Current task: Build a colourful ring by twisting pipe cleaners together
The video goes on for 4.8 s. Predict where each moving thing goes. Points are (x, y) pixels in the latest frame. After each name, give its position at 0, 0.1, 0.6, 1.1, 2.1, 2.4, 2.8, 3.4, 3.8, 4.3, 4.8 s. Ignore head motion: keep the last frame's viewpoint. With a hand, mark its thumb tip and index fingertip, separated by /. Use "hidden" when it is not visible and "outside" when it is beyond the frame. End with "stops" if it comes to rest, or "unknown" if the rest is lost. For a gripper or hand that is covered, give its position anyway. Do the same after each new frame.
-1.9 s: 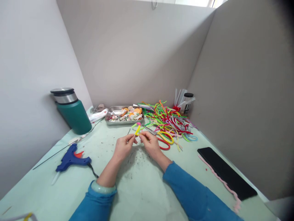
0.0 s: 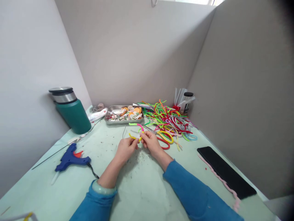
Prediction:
left hand: (138, 139)/(138, 149) (138, 138)/(138, 149) (137, 138)/(137, 139) (139, 141)/(142, 140) (135, 136)/(136, 137) (134, 136)/(136, 138) (134, 141)/(136, 143) (136, 137)/(134, 146) (137, 139)/(138, 146) (138, 139)/(137, 147) (137, 137)/(134, 142)
right hand: (141, 133)/(142, 138) (140, 134)/(141, 138) (142, 133)/(144, 138) (143, 132)/(144, 137) (139, 138)/(138, 142) (140, 137)/(139, 142) (138, 139)/(139, 144) (145, 130)/(141, 138) (141, 132)/(141, 139) stops

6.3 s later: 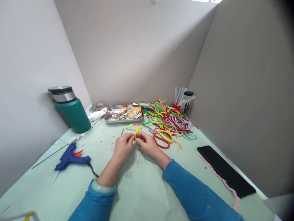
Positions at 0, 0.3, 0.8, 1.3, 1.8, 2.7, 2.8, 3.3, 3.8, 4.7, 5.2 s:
left hand: (134, 137)/(137, 136) (134, 136)/(136, 135) (135, 139)/(139, 138) (135, 137)/(135, 143) (137, 139)/(137, 147) (138, 140)/(141, 138) (138, 140)/(141, 139) (138, 141)/(141, 143) (134, 136)/(136, 136) (134, 140)/(139, 139) (135, 138)/(137, 138)
right hand: (136, 139)/(135, 138) (137, 138)/(138, 141) (138, 138)/(138, 139) (141, 132)/(140, 139) (140, 132)/(142, 138) (142, 131)/(143, 136) (142, 131)/(143, 137) (141, 132)/(142, 137) (137, 138)/(136, 141) (138, 139)/(137, 142) (142, 132)/(141, 138)

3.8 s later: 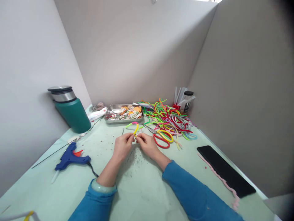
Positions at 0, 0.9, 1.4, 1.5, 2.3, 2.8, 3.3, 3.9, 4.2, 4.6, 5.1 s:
multicoloured pipe cleaner ring: (137, 128) (140, 131) stops
left hand: (134, 136)/(136, 136) (134, 140)/(139, 139) (135, 137)/(137, 137) (136, 139)/(138, 139) (136, 137)/(136, 142) (137, 137)/(139, 135) (138, 139)/(141, 138) (137, 141)/(139, 145) (135, 145)/(140, 145) (137, 143)/(140, 143) (141, 142)/(140, 142)
right hand: (138, 138)/(136, 141) (138, 139)/(137, 141) (142, 132)/(141, 138) (141, 131)/(142, 139) (139, 133)/(142, 138) (143, 130)/(144, 135) stops

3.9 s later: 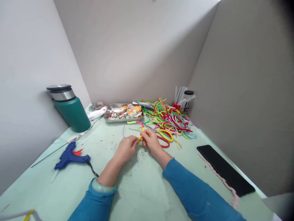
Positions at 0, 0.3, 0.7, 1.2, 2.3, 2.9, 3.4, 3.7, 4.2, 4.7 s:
left hand: (137, 141)/(139, 144) (135, 144)/(140, 144) (137, 142)/(139, 142) (141, 142)/(140, 141) (139, 138)/(139, 138) (138, 138)/(142, 136) (136, 137)/(138, 137) stops
right hand: (141, 131)/(142, 136) (141, 131)/(142, 136) (141, 131)/(141, 137) (142, 130)/(142, 136) (144, 129)/(145, 134) (143, 129)/(144, 134) (142, 131)/(140, 136) (137, 138)/(137, 140) (138, 136)/(139, 140) (142, 131)/(140, 137)

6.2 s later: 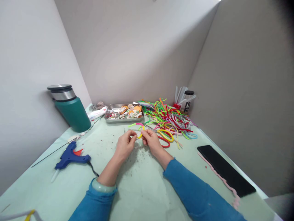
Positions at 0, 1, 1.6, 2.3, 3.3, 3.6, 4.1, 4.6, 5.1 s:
left hand: (136, 136)/(136, 137) (138, 140)/(140, 144) (138, 139)/(140, 138) (138, 140)/(141, 137) (138, 139)/(139, 139) (138, 139)/(140, 143) (140, 142)/(141, 145) (139, 142)/(139, 147) (140, 142)/(139, 149)

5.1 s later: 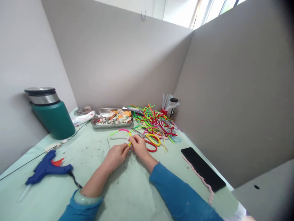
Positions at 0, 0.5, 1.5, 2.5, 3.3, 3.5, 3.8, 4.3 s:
multicoloured pipe cleaner ring: (130, 134) (131, 137) (130, 138) (130, 143) stops
red pipe cleaner: hidden hidden (170, 116) (128, 140) (127, 136) (125, 134) stops
left hand: (129, 147)/(128, 154) (129, 148)/(128, 152) (129, 147)/(128, 151) (127, 140)/(130, 138) (111, 131)/(117, 131) (108, 130)/(115, 131) (105, 131)/(110, 132) (121, 136)/(122, 133)
right hand: (131, 138)/(131, 142) (148, 130)/(145, 133) (171, 112)/(171, 114) (131, 145)/(127, 144) (139, 138)/(137, 137) (139, 137)/(138, 138) (138, 139)/(137, 143) (134, 140)/(132, 145)

